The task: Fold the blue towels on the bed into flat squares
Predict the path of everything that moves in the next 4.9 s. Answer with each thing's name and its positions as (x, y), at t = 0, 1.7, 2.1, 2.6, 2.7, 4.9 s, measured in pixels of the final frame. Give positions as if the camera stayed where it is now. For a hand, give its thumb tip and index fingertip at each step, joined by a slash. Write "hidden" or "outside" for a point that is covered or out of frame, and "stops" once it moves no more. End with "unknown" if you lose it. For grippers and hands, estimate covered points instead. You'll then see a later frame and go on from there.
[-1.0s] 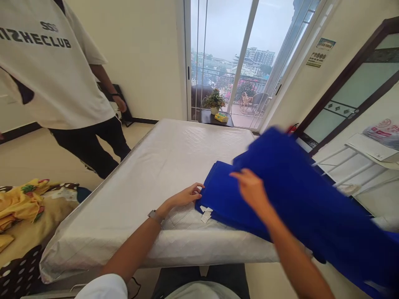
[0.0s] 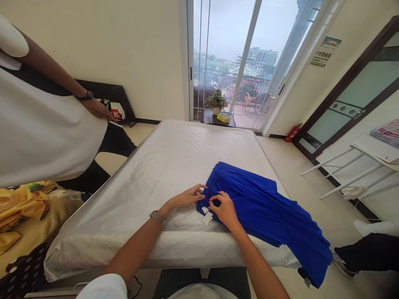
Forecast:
bunch of blue towels: (268, 212) hidden (314, 222) (274, 222) (274, 222) hidden

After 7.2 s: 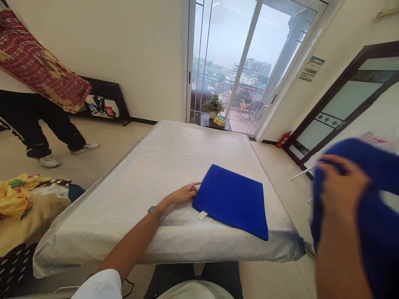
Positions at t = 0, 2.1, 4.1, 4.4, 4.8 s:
bunch of blue towels: hidden (307, 223) (197, 99) (193, 52) (177, 136)
left hand: (199, 194)/(204, 184) (201, 195)/(203, 185) (139, 177)/(143, 173) (134, 175)/(136, 173) (135, 176)/(137, 175)

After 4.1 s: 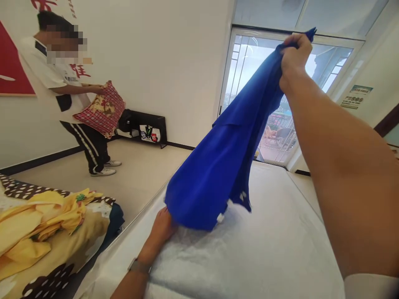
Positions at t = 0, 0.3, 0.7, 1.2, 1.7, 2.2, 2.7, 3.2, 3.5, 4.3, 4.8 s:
bunch of blue towels: (240, 137) (241, 98) (215, 170) (217, 171) (217, 171) (224, 166) (227, 169) (229, 172) stops
blue towel: hidden hidden hidden hidden hidden (190, 187) (214, 251) (215, 261) outside outside outside
left hand: (176, 215)/(179, 209) (172, 211)/(172, 207) (173, 213)/(173, 211) (173, 212)/(173, 211) (199, 193)/(200, 189) (178, 206)/(184, 206) outside outside (226, 238)/(238, 238) (218, 223)/(219, 221) (162, 208)/(162, 200)
right hand: (307, 37)/(290, 56) (270, 59)/(260, 60) (213, 190)/(208, 190) (215, 205)/(210, 206) (208, 191)/(206, 184) (212, 185)/(211, 180) (220, 197)/(219, 190) (246, 293)/(238, 278) outside outside outside

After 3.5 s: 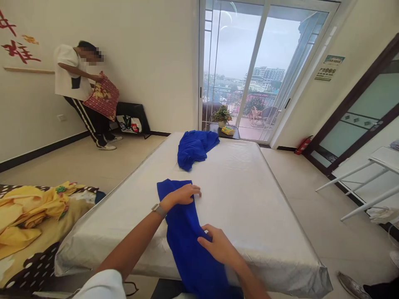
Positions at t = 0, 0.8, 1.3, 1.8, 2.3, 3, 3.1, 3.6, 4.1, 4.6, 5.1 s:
blue towel: (189, 241) (197, 247) (201, 243) (203, 171) (208, 200) (209, 205) (209, 205) (209, 205) (206, 205) (207, 203) (209, 201)
left hand: (189, 197)/(200, 197) (172, 183)/(174, 181) (110, 171)/(113, 166) (125, 149)/(125, 145) (143, 212)/(148, 212) (193, 162)/(188, 152) (188, 162)/(187, 153) (175, 160)/(167, 151) (165, 173)/(164, 175) (150, 188)/(146, 184) (133, 206)/(133, 203)
right hand: (199, 238)/(197, 234) (226, 293)/(224, 279) (280, 259)/(278, 255) (297, 176)/(295, 170) (275, 225)/(268, 222) (254, 203)/(254, 197) (253, 205)/(254, 197) (259, 200)/(258, 195) (262, 189)/(263, 186) (276, 215)/(281, 214) (283, 231)/(282, 228)

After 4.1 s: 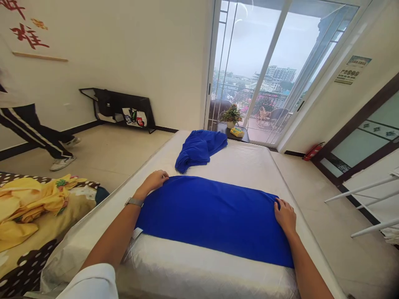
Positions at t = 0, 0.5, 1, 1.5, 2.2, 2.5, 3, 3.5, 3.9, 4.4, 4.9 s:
left hand: (169, 177)/(168, 178) (152, 194)/(149, 188) (133, 216)/(133, 210) (129, 220)/(126, 214) (213, 193)/(214, 185) (178, 183)/(178, 175) (173, 182)/(173, 174) (173, 182)/(174, 173) (174, 182)/(174, 174) (207, 190)/(207, 180) (194, 187)/(192, 177)
right hand: (276, 203)/(276, 199) (293, 237)/(297, 235) (303, 259)/(300, 254) (306, 265)/(304, 261) (220, 194)/(223, 186) (254, 197)/(257, 191) (271, 201)/(277, 197) (216, 193)/(221, 185) (269, 201)/(274, 195) unknown

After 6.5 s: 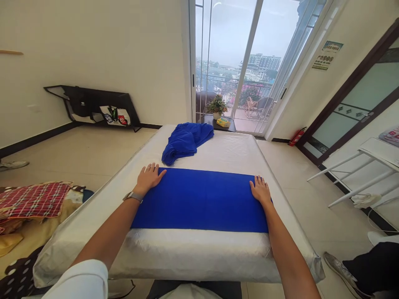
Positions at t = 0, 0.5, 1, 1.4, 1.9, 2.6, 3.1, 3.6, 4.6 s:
left hand: (166, 172)/(159, 165) (208, 182)/(206, 173) (160, 175)/(155, 167) (160, 175)/(156, 167) (159, 175)/(156, 167) (209, 183)/(206, 173) (160, 178)/(155, 169) (161, 178)/(156, 170) (206, 204)/(207, 189)

